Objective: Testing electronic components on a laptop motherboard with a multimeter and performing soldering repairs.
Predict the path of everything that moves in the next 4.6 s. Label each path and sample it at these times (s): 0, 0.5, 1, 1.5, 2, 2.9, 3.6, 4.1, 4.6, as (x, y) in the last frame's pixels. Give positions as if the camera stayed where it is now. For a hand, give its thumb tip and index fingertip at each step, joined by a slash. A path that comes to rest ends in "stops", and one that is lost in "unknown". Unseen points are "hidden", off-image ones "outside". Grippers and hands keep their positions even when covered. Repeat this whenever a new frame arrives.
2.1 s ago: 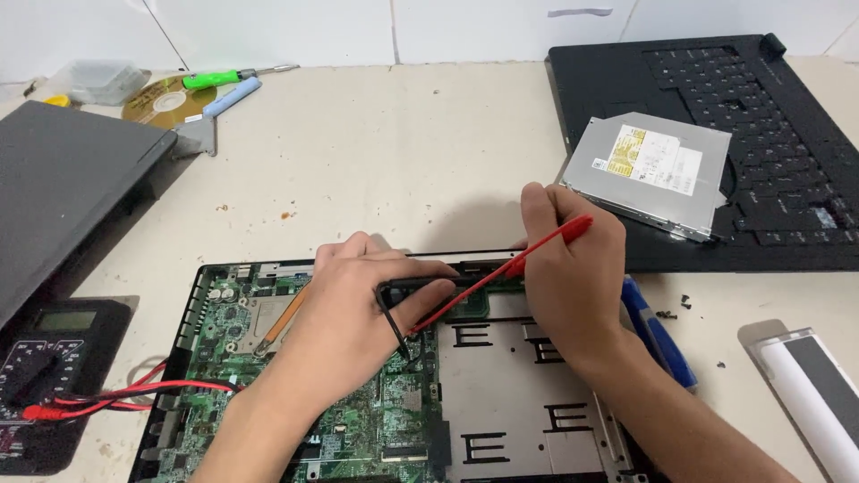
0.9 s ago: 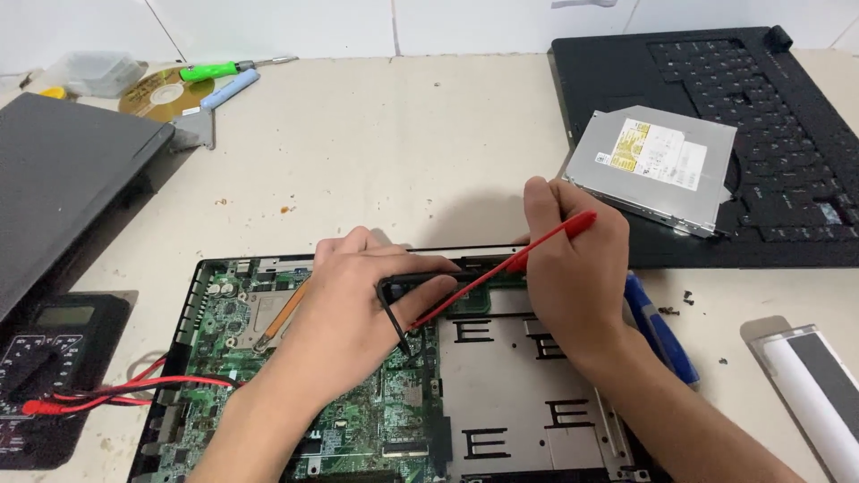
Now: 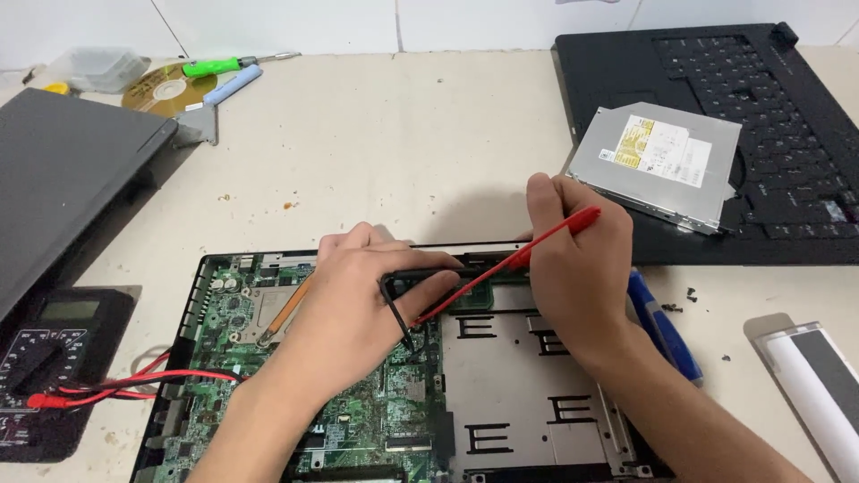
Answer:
black multimeter probe: (428, 274) (428, 274) (428, 274) (430, 273) (432, 275) (432, 274) (433, 275) (431, 276) (446, 269)
left hand: (455, 280)/(463, 269) (454, 281)/(463, 272) (456, 281)/(463, 270) (458, 282)/(464, 268) (463, 288)/(466, 273) (459, 285)/(469, 270) (460, 284)/(468, 271) (464, 284)/(468, 265) (479, 276)/(479, 272)
right hand: (538, 177)/(532, 238) (537, 177)/(530, 234) (538, 176)/(534, 240) (544, 174)/(542, 239) (545, 175)/(541, 244) (550, 170)/(539, 239) (547, 173)/(543, 240) (552, 171)/(552, 240) (558, 171)/(549, 238)

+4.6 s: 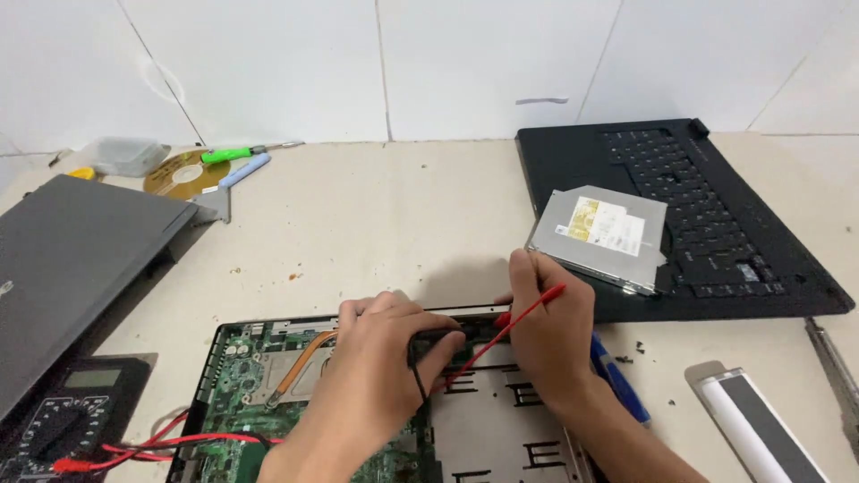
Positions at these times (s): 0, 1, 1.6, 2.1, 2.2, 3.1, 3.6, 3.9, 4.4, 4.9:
black multimeter probe: (434, 334) (425, 320) stops
left hand: (460, 340)/(461, 336) (457, 322)/(460, 328) stops

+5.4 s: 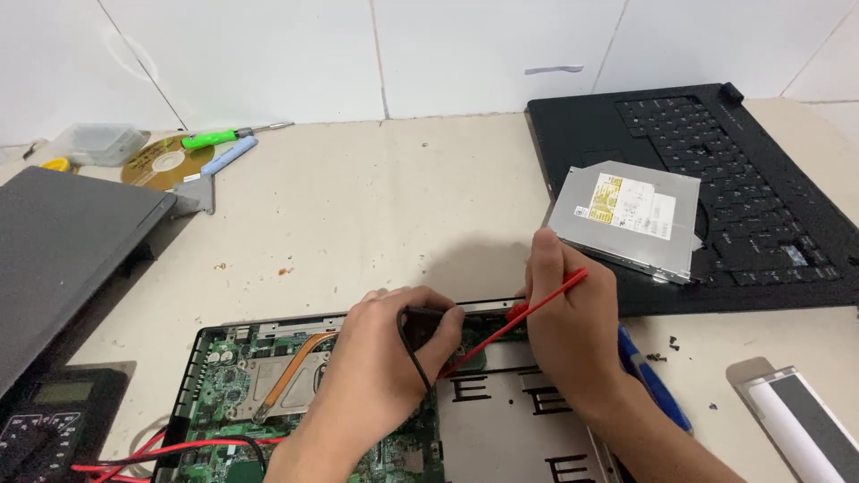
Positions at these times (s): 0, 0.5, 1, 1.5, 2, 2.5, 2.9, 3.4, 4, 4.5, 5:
red multimeter probe: (548, 295) (548, 294) (547, 294) (549, 295) (549, 294) (547, 295) (548, 295) (555, 294) (554, 295) (560, 302) (565, 306)
right hand: (543, 233)/(525, 298) (543, 233)/(527, 300) (543, 233)/(523, 299) (545, 233)/(530, 301) (543, 234)/(520, 295) (542, 234)/(526, 298) (543, 233)/(525, 299) (555, 231)/(536, 299) (554, 231)/(531, 298) (572, 234)/(541, 302) (564, 243)/(557, 309)

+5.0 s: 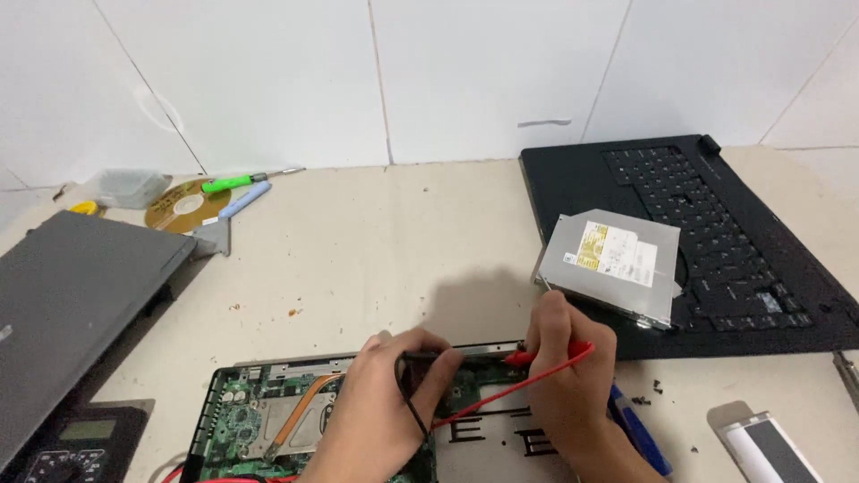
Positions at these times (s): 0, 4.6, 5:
white and gray cleaning brush: (768, 453) outside outside
left hand: (455, 349)/(457, 362) (360, 446)/(343, 362) (354, 460)/(330, 368)
right hand: (546, 296)/(541, 356) outside unknown

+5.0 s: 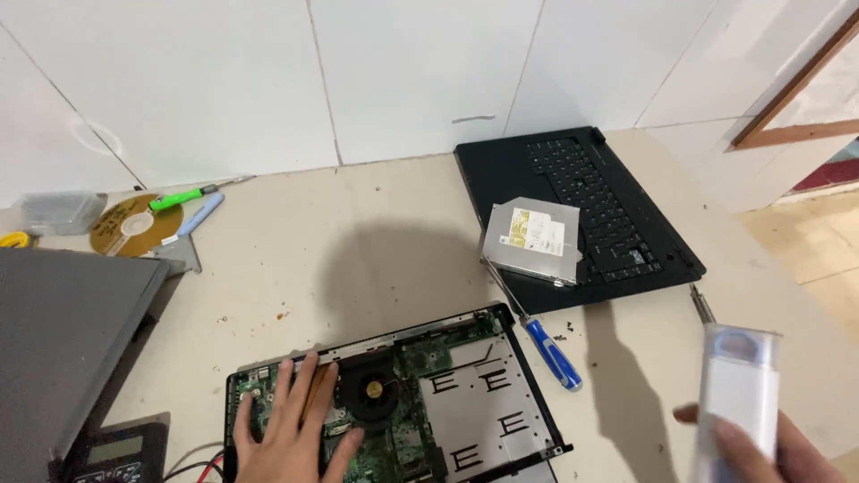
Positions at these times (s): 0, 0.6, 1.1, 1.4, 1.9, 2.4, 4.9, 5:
white and gray cleaning brush: (601, 393) (417, 351) (429, 337) (481, 322) (516, 337) (480, 381) (665, 359) (665, 359)

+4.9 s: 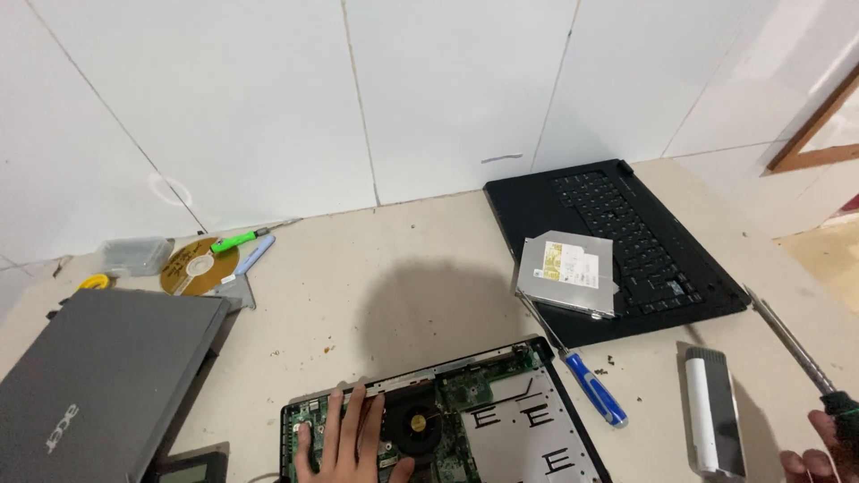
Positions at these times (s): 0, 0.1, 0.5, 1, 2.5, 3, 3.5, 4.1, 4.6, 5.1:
green-handled soldering iron: hidden hidden (602, 331) (570, 304) (566, 329) (569, 325) (567, 332) (551, 333) stops
left hand: (419, 452)/(381, 391) (419, 453)/(381, 392) (422, 452)/(382, 391) (385, 320)/(395, 329) (464, 312)/(470, 319) (464, 310)/(468, 320) (464, 305)/(465, 321) stops

